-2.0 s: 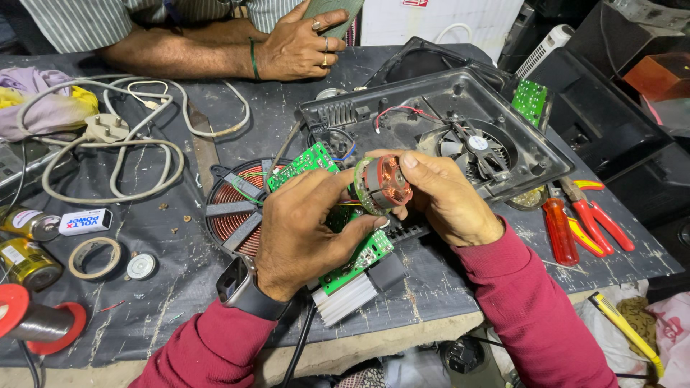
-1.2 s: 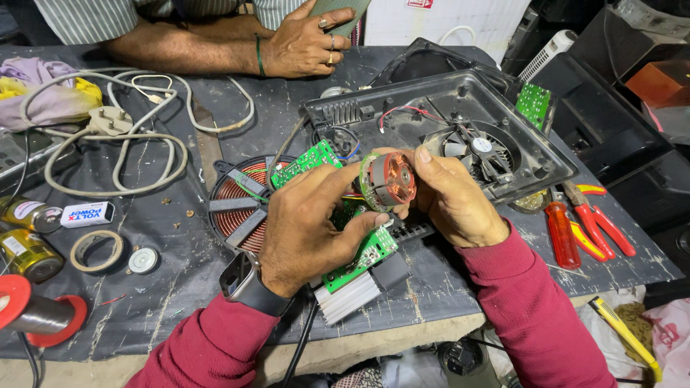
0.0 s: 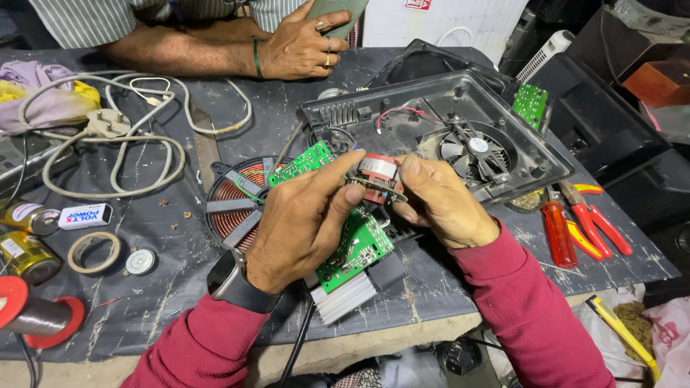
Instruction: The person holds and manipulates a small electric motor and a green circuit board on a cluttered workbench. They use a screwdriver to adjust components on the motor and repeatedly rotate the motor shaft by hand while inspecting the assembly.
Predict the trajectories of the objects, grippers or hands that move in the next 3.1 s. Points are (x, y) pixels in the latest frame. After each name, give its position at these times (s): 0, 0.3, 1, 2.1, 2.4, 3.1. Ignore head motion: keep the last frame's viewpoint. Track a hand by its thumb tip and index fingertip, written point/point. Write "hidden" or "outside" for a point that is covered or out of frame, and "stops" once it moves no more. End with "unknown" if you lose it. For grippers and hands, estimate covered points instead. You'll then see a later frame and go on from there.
small copper-wound motor with round circuit board and cable: (377, 180) (382, 182) (393, 176) (428, 115) (463, 115) (479, 110)
round silver metal motor end cap: (331, 95) (331, 95) (331, 95) (331, 95) (331, 95) (277, 129)
left hand: (361, 189)/(358, 148) (367, 205)/(365, 155) (303, 173)/(308, 153) (225, 135)/(222, 130) (248, 141)/(236, 140) (274, 134)/(254, 110)
right hand: (411, 157)/(374, 179) (413, 147)/(378, 193) (412, 137)/(383, 173) (459, 79)/(421, 106) (497, 79)/(459, 111) (529, 83)/(484, 134)

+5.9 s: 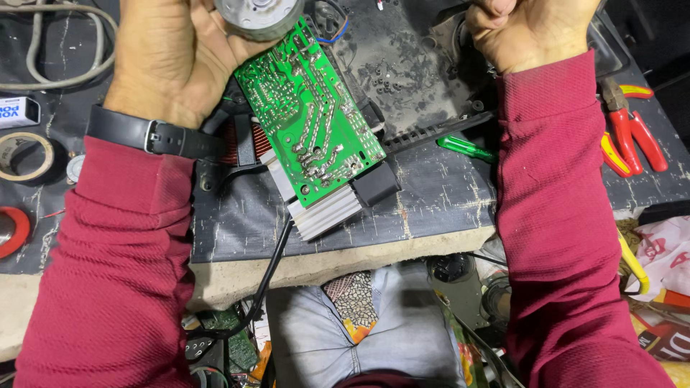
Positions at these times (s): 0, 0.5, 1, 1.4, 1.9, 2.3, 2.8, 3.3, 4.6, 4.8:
round silver metal motor end cap: hidden outside outside outside outside outside outside outside (265, 41) outside

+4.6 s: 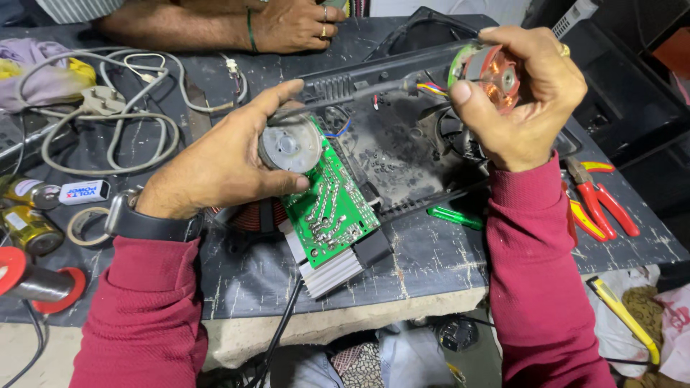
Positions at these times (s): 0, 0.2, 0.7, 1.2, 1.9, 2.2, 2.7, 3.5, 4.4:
small copper-wound motor with round circuit board and cable: (486, 78) (503, 67) (450, 93) (408, 111) (375, 111) (366, 114) (363, 129) (354, 136) (373, 116)
round silver metal motor end cap: (290, 144) (276, 118) (294, 104) (317, 120) (322, 124) (313, 117) (314, 119) (312, 108) (319, 122)
left hand: (301, 181)/(300, 78) (288, 163)/(264, 45) (306, 139)/(281, 50) (334, 158)/(307, 73) (346, 169)/(315, 76) (334, 155)/(304, 67) (336, 162)/(299, 67) (316, 150)/(292, 62) (348, 162)/(300, 79)
right hand: (461, 79)/(490, 41) (467, 77)/(504, 31) (407, 111)/(449, 45) (375, 137)/(415, 69) (353, 149)/(378, 71) (351, 143)/(370, 88) (355, 170)/(351, 89) (339, 167)/(357, 89) (359, 149)/(372, 81)

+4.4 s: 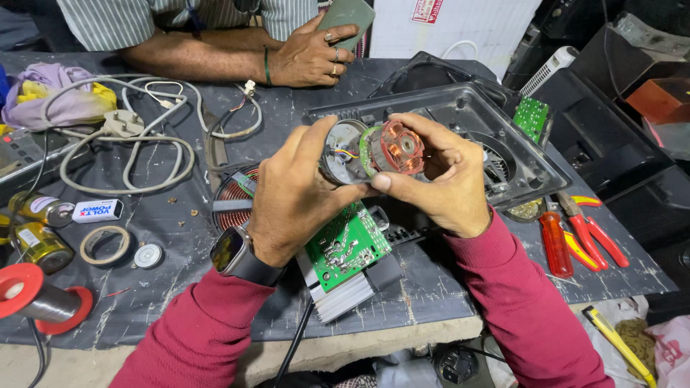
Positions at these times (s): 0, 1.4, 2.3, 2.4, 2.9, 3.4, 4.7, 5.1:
round silver metal motor end cap: (345, 153) (361, 178) (363, 176) (363, 174) (364, 177) (364, 175) (347, 152) (349, 153)
left hand: (368, 189)/(332, 116) (393, 217)/(356, 131) (393, 215)/(359, 131) (391, 216)/(358, 131) (391, 211)/(360, 129) (390, 209)/(362, 128) (371, 187)/(351, 117) (367, 188)/(350, 117)
right hand: (380, 179)/(392, 120) (420, 113)/(384, 139) (421, 114)/(386, 139) (420, 114)/(387, 140) (420, 112)/(384, 139) (419, 111)/(382, 148) (384, 178)/(406, 126) (379, 184)/(401, 125)

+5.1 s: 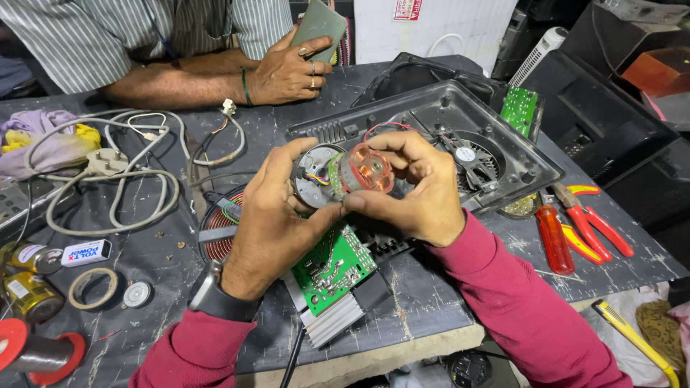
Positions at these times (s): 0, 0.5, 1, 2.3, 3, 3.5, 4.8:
small copper-wound motor with round circuit board and cable: (361, 172) (349, 174) (347, 174) (348, 169) (353, 164) (347, 171) (337, 176)
round silver metal motor end cap: (317, 176) (305, 175) (303, 172) (298, 172) (305, 174) stops
left hand: (340, 208)/(312, 139) (324, 200)/(303, 133) (304, 188)/(291, 138) (303, 185)/(283, 134) (326, 210)/(282, 130) (321, 210)/(288, 132) (318, 209)/(289, 134)
right hand: (350, 203)/(367, 142) (341, 215)/(357, 139) (339, 218)/(352, 143) (341, 206)/(352, 137) (345, 200)/(358, 136) (337, 209)/(352, 139) (328, 214)/(340, 141)

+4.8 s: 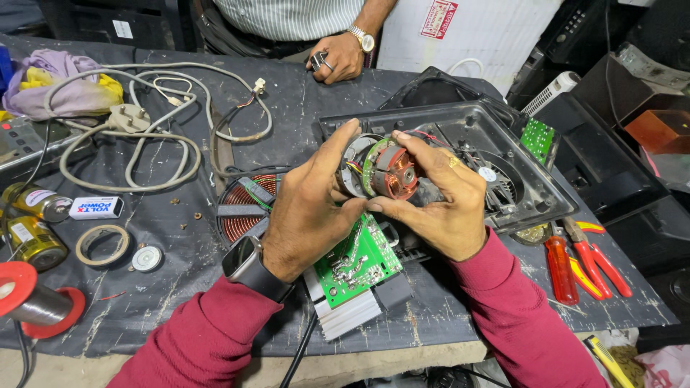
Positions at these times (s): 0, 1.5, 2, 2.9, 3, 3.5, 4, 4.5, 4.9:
round silver metal motor end cap: (357, 166) (359, 171) (359, 170) (352, 180) (352, 180) (358, 178) (359, 177) (358, 181) (358, 183)
left hand: (362, 199)/(353, 120) (359, 195)/(353, 121) (364, 199)/(360, 125) (370, 207)/(362, 131) (368, 205)/(364, 131) (376, 206)/(360, 122) (374, 206)/(359, 124) (374, 203)/(366, 137) (375, 205)/(369, 138)
right hand: (371, 205)/(402, 134) (367, 196)/(401, 138) (370, 194)/(399, 139) (370, 213)/(387, 141) (376, 213)/(387, 141) (392, 197)/(392, 137) (392, 201)/(394, 137) (386, 212)/(392, 140) (385, 213)/(391, 141)

